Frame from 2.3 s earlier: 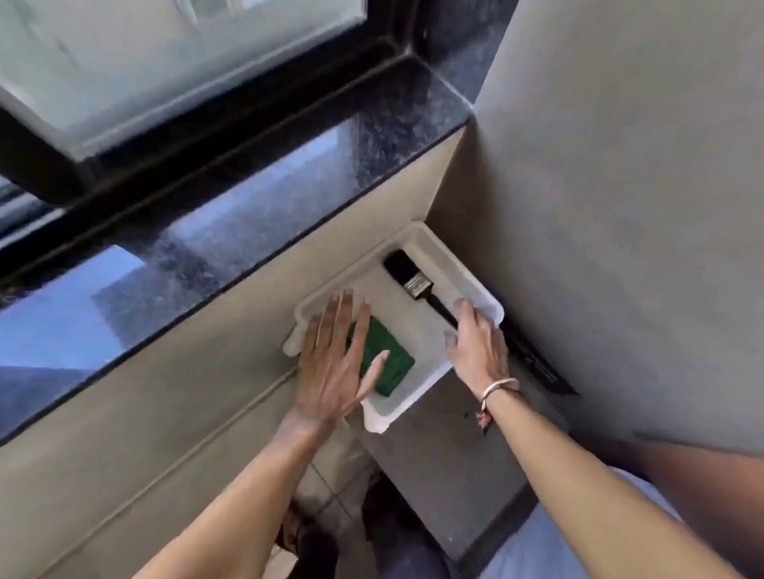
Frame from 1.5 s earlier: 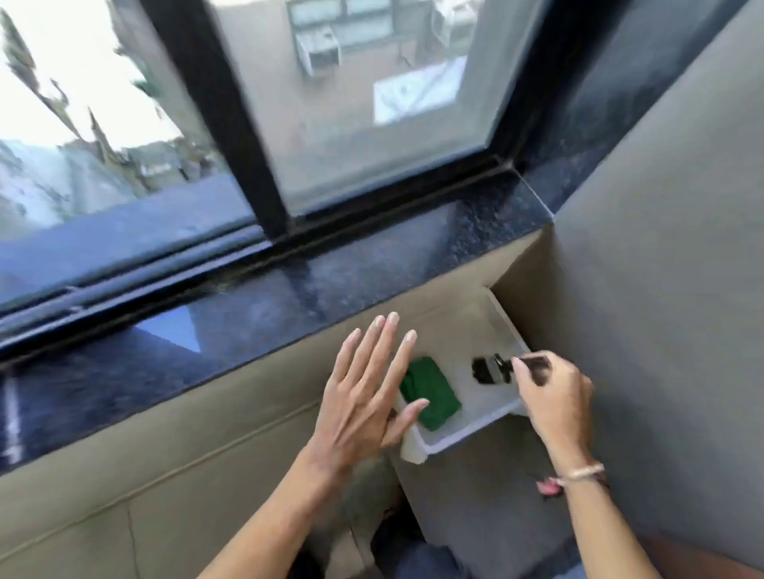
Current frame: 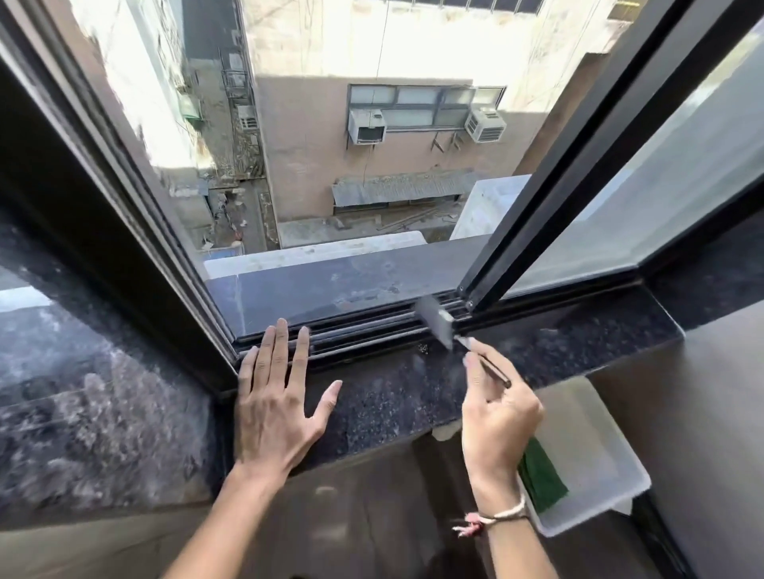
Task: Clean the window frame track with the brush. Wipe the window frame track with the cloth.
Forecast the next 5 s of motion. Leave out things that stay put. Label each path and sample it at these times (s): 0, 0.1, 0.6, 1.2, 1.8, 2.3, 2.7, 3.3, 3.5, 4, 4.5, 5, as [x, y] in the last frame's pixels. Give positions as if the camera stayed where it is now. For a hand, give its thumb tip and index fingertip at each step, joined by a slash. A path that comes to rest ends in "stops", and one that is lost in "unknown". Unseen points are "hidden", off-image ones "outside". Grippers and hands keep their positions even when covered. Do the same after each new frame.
black-handled paintbrush: [452, 335] [459, 342] [399, 334] [419, 334] [665, 340] [659, 327] stops
green cloth: [541, 476] [541, 476] [541, 476] [541, 476] [541, 476] [541, 476] [536, 472] [621, 468] [527, 432] [414, 299] [419, 297] [399, 325]
left hand: [330, 381]/[295, 332] [332, 383]/[295, 333] [333, 383]/[298, 333] [340, 389]/[301, 340] [599, 373]/[574, 315] [612, 441]/[605, 404] [531, 439]/[517, 427] [623, 460]/[583, 426] [465, 401]/[425, 373] [311, 390]/[278, 350] [303, 397]/[276, 349] [291, 399]/[265, 350]
right hand: [470, 357]/[469, 343] [476, 367]/[477, 353] [430, 348]/[427, 334] [455, 346]/[456, 338] [685, 371]/[690, 371] [648, 423]/[664, 423] [541, 480]/[548, 468] [631, 475]/[581, 446] [530, 445]/[504, 403] [403, 305]/[420, 275] [420, 309]/[419, 280] [406, 334]/[390, 301]

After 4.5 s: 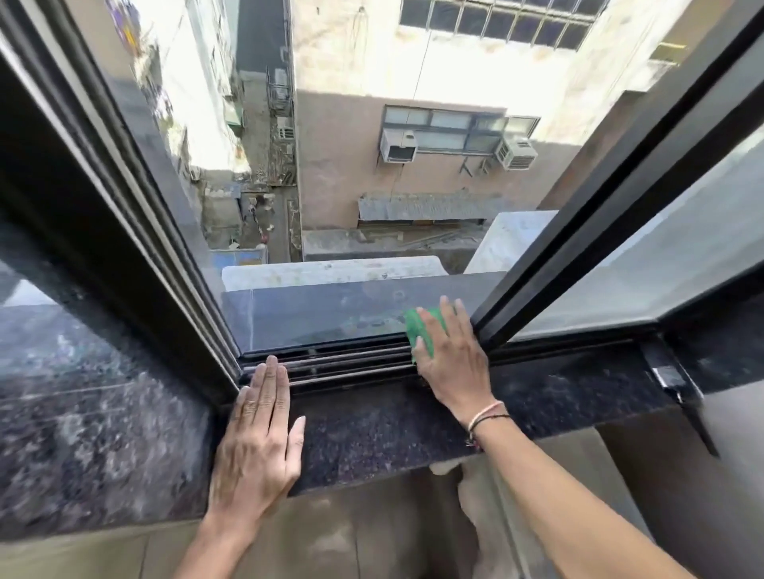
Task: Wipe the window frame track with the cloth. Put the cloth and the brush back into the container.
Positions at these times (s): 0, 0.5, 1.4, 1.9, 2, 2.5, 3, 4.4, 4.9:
green cloth: [421, 330] [399, 360] [380, 416] [445, 393] [362, 415] [586, 368] [423, 449] [668, 528] [668, 528]
left hand: [296, 418]/[275, 368] [285, 419]/[265, 368] [291, 416]/[277, 370] [291, 416]/[278, 370] [288, 416]/[274, 371] [308, 416]/[296, 370] [348, 435]/[333, 386] [590, 480]/[595, 461] [638, 437]/[630, 385]
right hand: [422, 341]/[424, 312] [403, 368]/[391, 333] [388, 449]/[375, 408] [425, 408]/[441, 378] [345, 440]/[352, 396] [572, 387]/[589, 362] [431, 464]/[418, 424] [658, 473]/[666, 467] [702, 435]/[707, 427]

